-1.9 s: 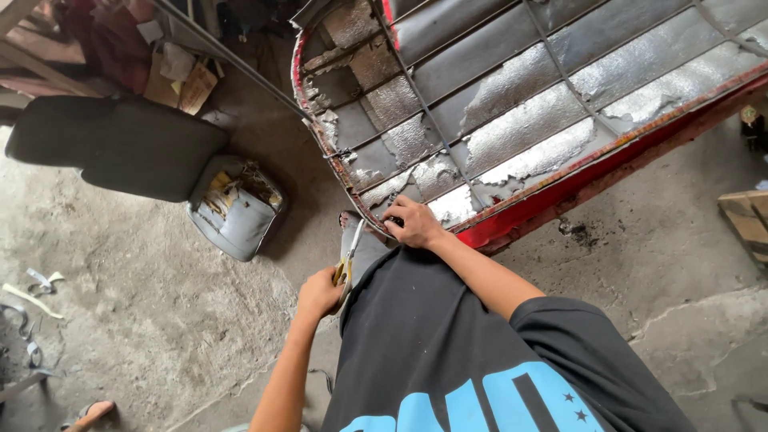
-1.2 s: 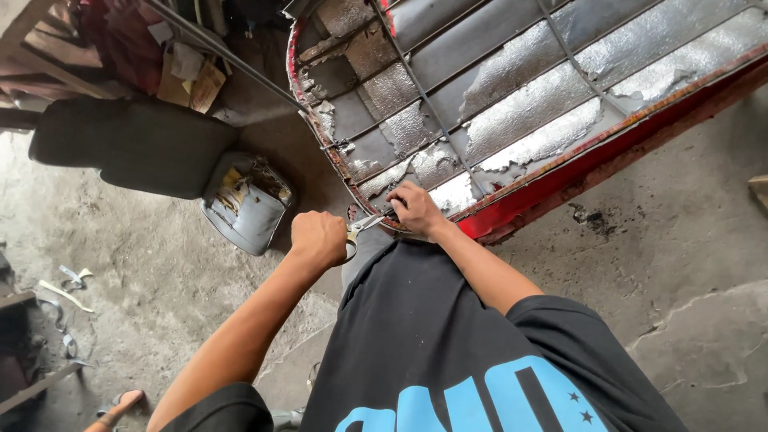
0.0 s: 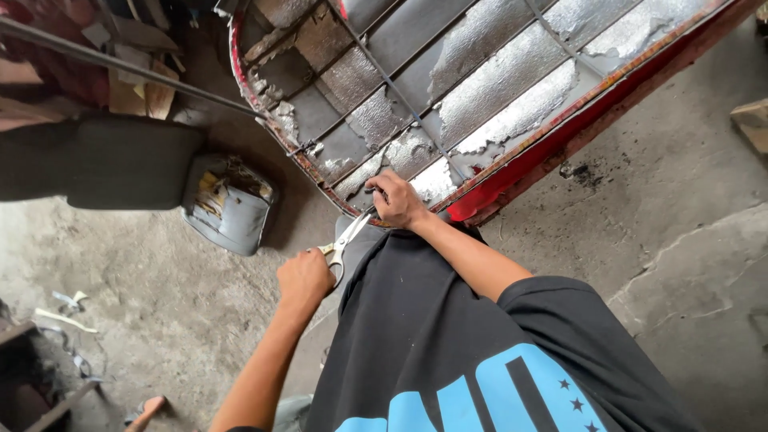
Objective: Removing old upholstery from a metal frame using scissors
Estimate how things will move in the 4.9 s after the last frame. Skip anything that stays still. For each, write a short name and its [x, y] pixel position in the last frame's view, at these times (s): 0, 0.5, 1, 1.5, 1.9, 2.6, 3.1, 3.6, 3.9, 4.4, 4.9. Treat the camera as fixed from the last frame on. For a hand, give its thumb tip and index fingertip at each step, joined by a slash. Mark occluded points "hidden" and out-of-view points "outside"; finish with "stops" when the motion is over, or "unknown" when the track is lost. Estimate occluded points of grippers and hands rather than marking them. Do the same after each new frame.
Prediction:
yellow-handled scissors: [341, 244] [345, 222] [341, 222] [334, 230] [334, 236] [304, 261] [272, 230] [273, 208] [289, 185] [264, 181] [288, 209]
left hand: [319, 269]/[313, 267] [323, 236]/[316, 242] [317, 227]/[307, 234] [310, 249]/[307, 253] [314, 262]/[308, 263] [325, 269]/[322, 277] [291, 237]/[296, 235] [286, 234]/[296, 235] [299, 204]/[307, 212] [288, 199]/[290, 203] [306, 222]/[312, 223]
right hand: [373, 193]/[366, 187] [361, 233]/[355, 205] [358, 220]/[362, 198] [357, 223]/[360, 200] [356, 219]/[361, 199] [360, 208]/[360, 204] [309, 157]/[307, 135] [328, 132]/[325, 131] [321, 141]/[318, 135] [324, 141]/[325, 137] [303, 138]/[304, 133]

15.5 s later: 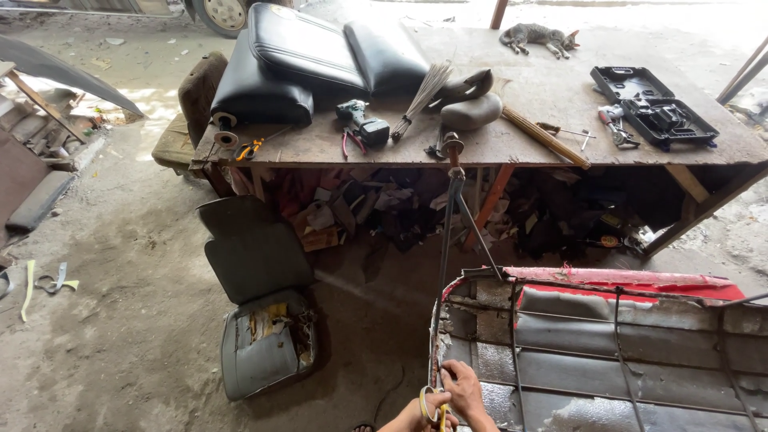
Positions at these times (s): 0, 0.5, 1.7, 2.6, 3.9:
yellow-handled scissors: [438, 397] [436, 398] [429, 408] [437, 405] [418, 400]
left hand: [452, 392]/[453, 412] [448, 392]/[450, 407] [442, 416]/outside [450, 415]/[448, 421] [431, 393]/[431, 414]

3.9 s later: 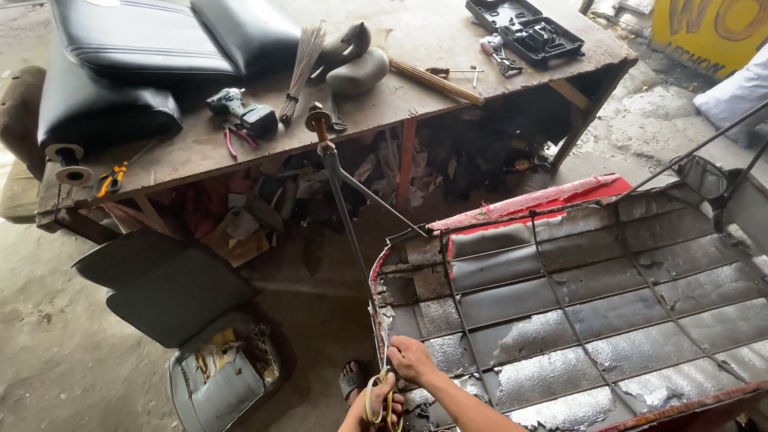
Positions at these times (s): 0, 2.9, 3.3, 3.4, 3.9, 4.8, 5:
yellow-handled scissors: [384, 384] hidden hidden outside [346, 391] [373, 386] [371, 388]
right hand: [391, 347]/[399, 356] [540, 382]/[545, 382] [568, 416]/outside [568, 416]/outside [576, 395]/[601, 407] [394, 344]/[391, 338] [394, 339]/[392, 337]

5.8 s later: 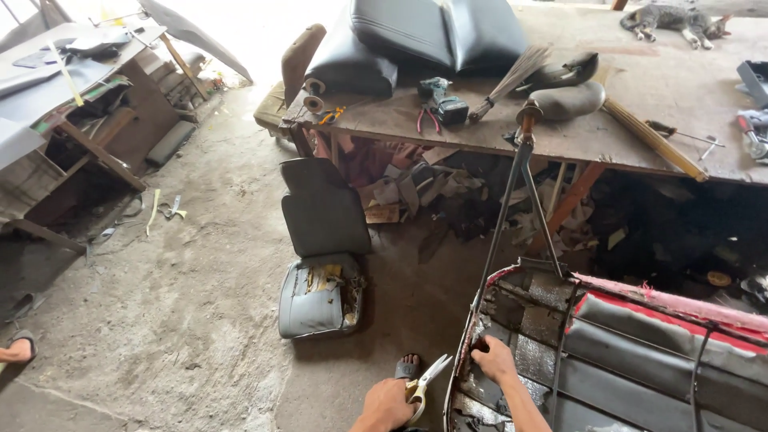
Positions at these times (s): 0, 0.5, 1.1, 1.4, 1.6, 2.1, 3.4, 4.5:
yellow-handled scissors: [422, 383] [421, 386] [424, 387] [424, 386] [423, 388] [423, 389] [430, 386] [448, 362]
left hand: [417, 404]/[405, 405] [417, 406]/[408, 405] [419, 407]/[405, 407] [417, 408]/[406, 406] [417, 408]/[406, 404] [418, 410]/[407, 400] [422, 406]/[407, 390] [432, 365]/[428, 363]
right hand: [477, 351]/[480, 354] [478, 353]/[475, 352] [475, 350]/[476, 355] [474, 351]/[477, 347] [479, 352]/[474, 352] [484, 352]/[485, 361] [479, 351]/[479, 344] [489, 379]/[490, 378]

